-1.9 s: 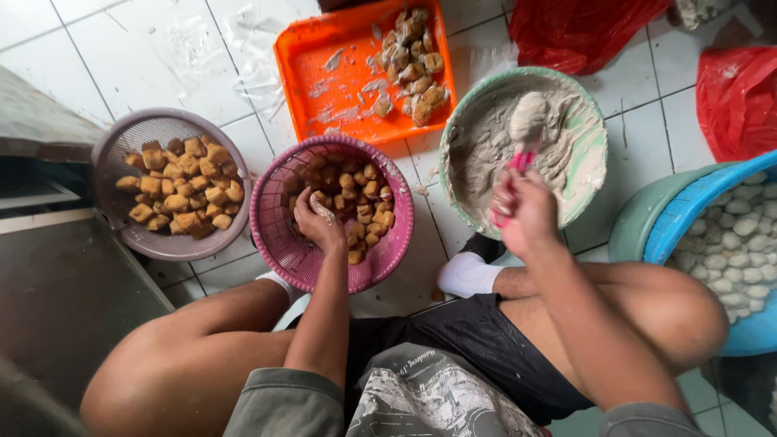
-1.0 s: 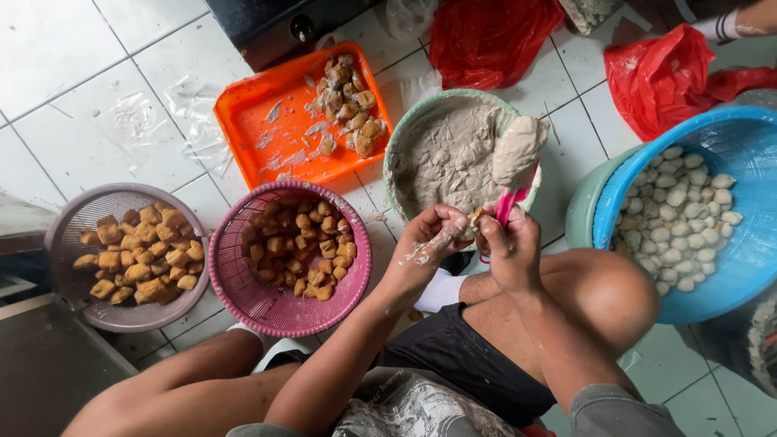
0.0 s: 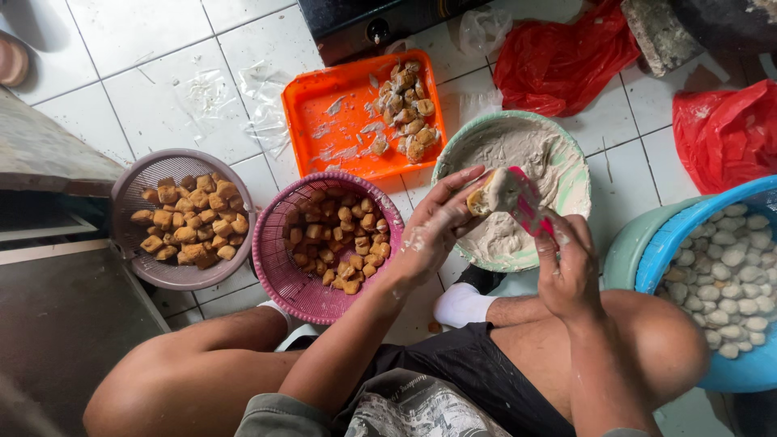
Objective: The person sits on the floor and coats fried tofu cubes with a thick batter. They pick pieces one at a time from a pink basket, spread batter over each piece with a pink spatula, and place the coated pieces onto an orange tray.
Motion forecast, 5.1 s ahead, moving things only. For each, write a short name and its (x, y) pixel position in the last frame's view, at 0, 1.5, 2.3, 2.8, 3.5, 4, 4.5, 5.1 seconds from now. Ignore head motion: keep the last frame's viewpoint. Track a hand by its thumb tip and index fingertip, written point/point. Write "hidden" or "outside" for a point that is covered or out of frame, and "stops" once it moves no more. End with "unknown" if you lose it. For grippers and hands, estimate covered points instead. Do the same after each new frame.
pink spatula: (529, 211) (566, 204) (586, 222) (596, 223) (586, 227) (584, 219) (579, 215) (602, 207)
fried tofu cube: (484, 195) hidden (373, 91) stops
fried tofu cube: hidden hidden (528, 237) (551, 231) (517, 203) (558, 205) (460, 172) hidden
left hand: (462, 206)/(475, 172) (340, 237)/(325, 227) (518, 236)/(531, 220) (544, 235)/(540, 223) (525, 201)/(523, 199) (545, 241)/(555, 177) (463, 190)/(462, 170) (344, 149)/(339, 132)
right hand: (541, 230)/(540, 211) (566, 224)/(551, 225) (545, 249)/(551, 236) (553, 246)/(555, 239) (587, 239)/(549, 247) (590, 240)/(589, 223) (588, 237)/(593, 225) (594, 220)/(571, 212)

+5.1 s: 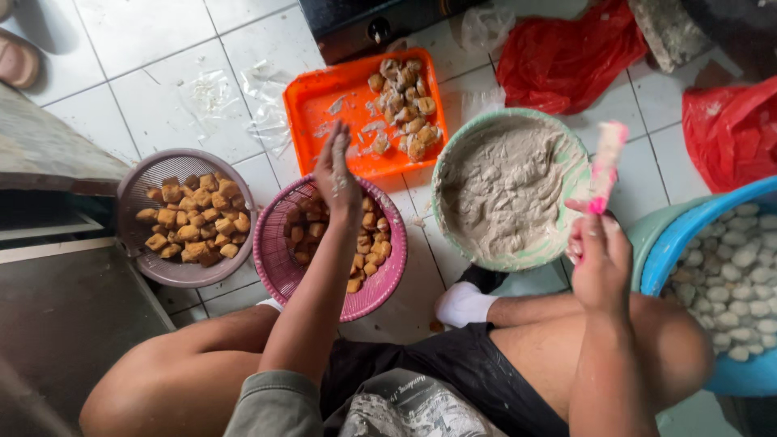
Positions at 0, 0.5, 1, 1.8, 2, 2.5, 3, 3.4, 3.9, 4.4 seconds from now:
pink spatula: (600, 194) (454, 220) (443, 214) (544, 219) (561, 225) (588, 238) (595, 227) (569, 240) (562, 230) (546, 234)
fried tofu cube: hidden hidden hidden hidden (379, 204) (535, 256) (541, 261) (487, 216) (519, 216) (433, 180)
left hand: (337, 139)/(334, 123) (357, 253)/(352, 239) (356, 266)/(352, 253) (341, 239)/(334, 229) (378, 207)/(378, 198) (530, 261)/(530, 237) (528, 257)/(534, 242) (496, 213)/(496, 212) (495, 263)/(510, 196) (448, 212)/(439, 187)
right hand: (591, 209)/(567, 201) (460, 236)/(459, 230) (447, 217)/(437, 216) (543, 237)/(531, 237) (543, 245)/(532, 242) (544, 266)/(543, 258) (562, 259)/(557, 253) (574, 255)/(531, 265) (563, 253)/(566, 233) (557, 253)/(564, 239)

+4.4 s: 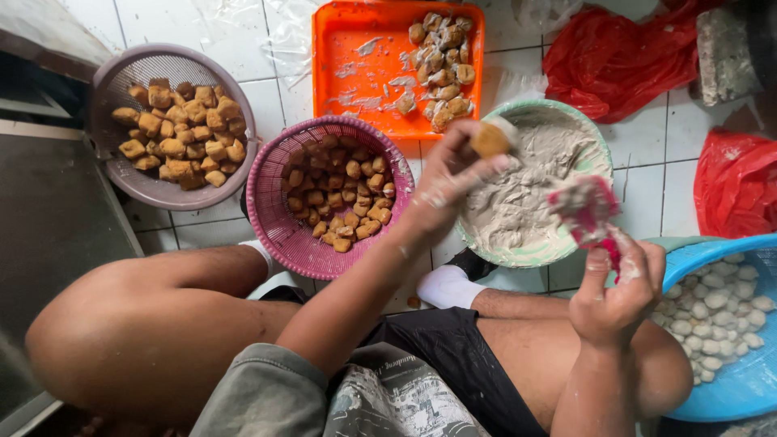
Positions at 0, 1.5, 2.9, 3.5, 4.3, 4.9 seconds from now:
pink spatula: (591, 225) (452, 207) (593, 225) (589, 230) (597, 224) (524, 216)
fried tofu cube: hidden hidden (396, 148) (533, 245) (539, 245) (500, 201)
left hand: (502, 177)/(493, 149) (327, 224)/(325, 217) (394, 157)/(393, 148) (525, 250)/(527, 231) (527, 242)/(537, 240) (501, 204)/(497, 195)
right hand: (600, 246)/(608, 233) (450, 228)/(445, 215) (575, 237)/(567, 247) (547, 254)/(544, 246) (561, 248)/(554, 242) (543, 251)/(528, 241)

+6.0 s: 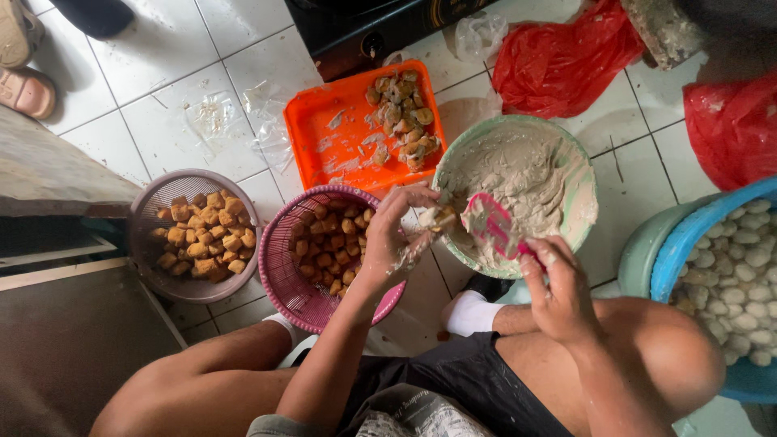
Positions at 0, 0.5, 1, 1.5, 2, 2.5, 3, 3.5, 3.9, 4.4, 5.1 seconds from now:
pink spatula: (504, 234) (539, 216) (471, 224) (447, 217) (507, 226) (534, 234) (530, 235) (512, 238) (523, 230) (500, 223) (557, 212)
fried tofu cube: (442, 218) (406, 178) hidden hidden hidden hidden hidden hidden hidden hidden hidden
fried tofu cube: hidden hidden hidden hidden (384, 240) (510, 248) (494, 239) (490, 212) (488, 217) (418, 186) (402, 204)
left hand: (443, 234)/(431, 208) (421, 191)/(391, 172) (366, 260)/(331, 246) (343, 278)/(335, 262) (366, 239)/(361, 231) (488, 265)/(497, 270) (474, 237)/(476, 236) (466, 241)/(429, 181) (464, 259)/(445, 184) (400, 193)/(414, 150) (413, 203)/(397, 184)
right hand: (527, 256)/(526, 243) (547, 244)/(530, 242) (481, 245)/(483, 238) (447, 231)/(438, 227) (508, 243)/(499, 244) (502, 262)/(502, 257) (503, 259)/(503, 266) (516, 256)/(511, 238) (527, 248)/(540, 223) (510, 243)/(519, 218) (553, 225)/(522, 216)

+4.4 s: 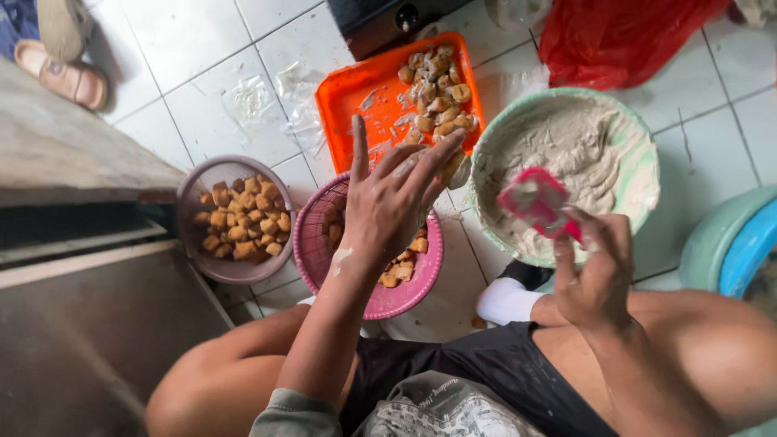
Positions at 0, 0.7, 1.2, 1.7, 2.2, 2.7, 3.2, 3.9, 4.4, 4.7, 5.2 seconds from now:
pink spatula: (546, 211) (613, 199) (520, 227) (495, 233) (572, 201) (583, 215) (579, 223) (616, 213) (570, 212) (576, 214) (533, 220)
fried tofu cube: (455, 169) (438, 187) (424, 160) stops
fried tofu cube: hidden hidden hidden hidden hidden hidden (526, 239) (551, 230) (524, 195) (510, 202) (472, 217)
left hand: (436, 180)/(453, 135) (450, 188)/(433, 167) (374, 223)/(368, 222) (377, 267)/(363, 241) (375, 268)/(374, 257) (377, 255)/(361, 247) (526, 239)/(498, 201) (538, 233)/(547, 228) (512, 201)/(526, 210) (519, 230)/(493, 189) (479, 240)/(456, 187)
right hand: (558, 233)/(568, 206) (608, 214)/(572, 203) (534, 247)/(530, 238) (504, 257)/(495, 251) (574, 225)/(563, 216) (574, 235)/(570, 228) (519, 269)/(542, 249) (575, 243)/(575, 241) (577, 234)/(566, 218) (586, 232)/(595, 204) (551, 244)/(538, 235)

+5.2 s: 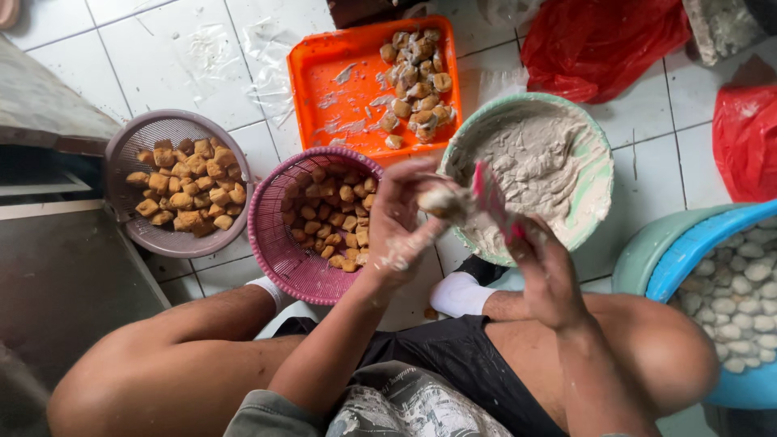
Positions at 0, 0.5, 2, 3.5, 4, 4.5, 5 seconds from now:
pink spatula: (498, 212) (581, 208) (576, 209) (507, 206) (531, 195) (486, 219) (463, 243)
fried tofu cube: (442, 202) (397, 141) hidden hidden hidden hidden hidden
fried tofu cube: hidden hidden (503, 235) (457, 177) (413, 177) hidden hidden
left hand: (446, 225)/(429, 169) (397, 147)/(367, 136) (516, 240)/(513, 231) (461, 190)/(461, 160) (418, 182)/(423, 181) (336, 211)/(315, 196) (344, 255)/(332, 238)
right hand: (512, 237)/(500, 228) (577, 220)/(546, 208) (535, 232)/(527, 236) (521, 235)/(520, 215) (539, 229)/(518, 220) (502, 240)/(499, 230) (471, 259)/(473, 257)

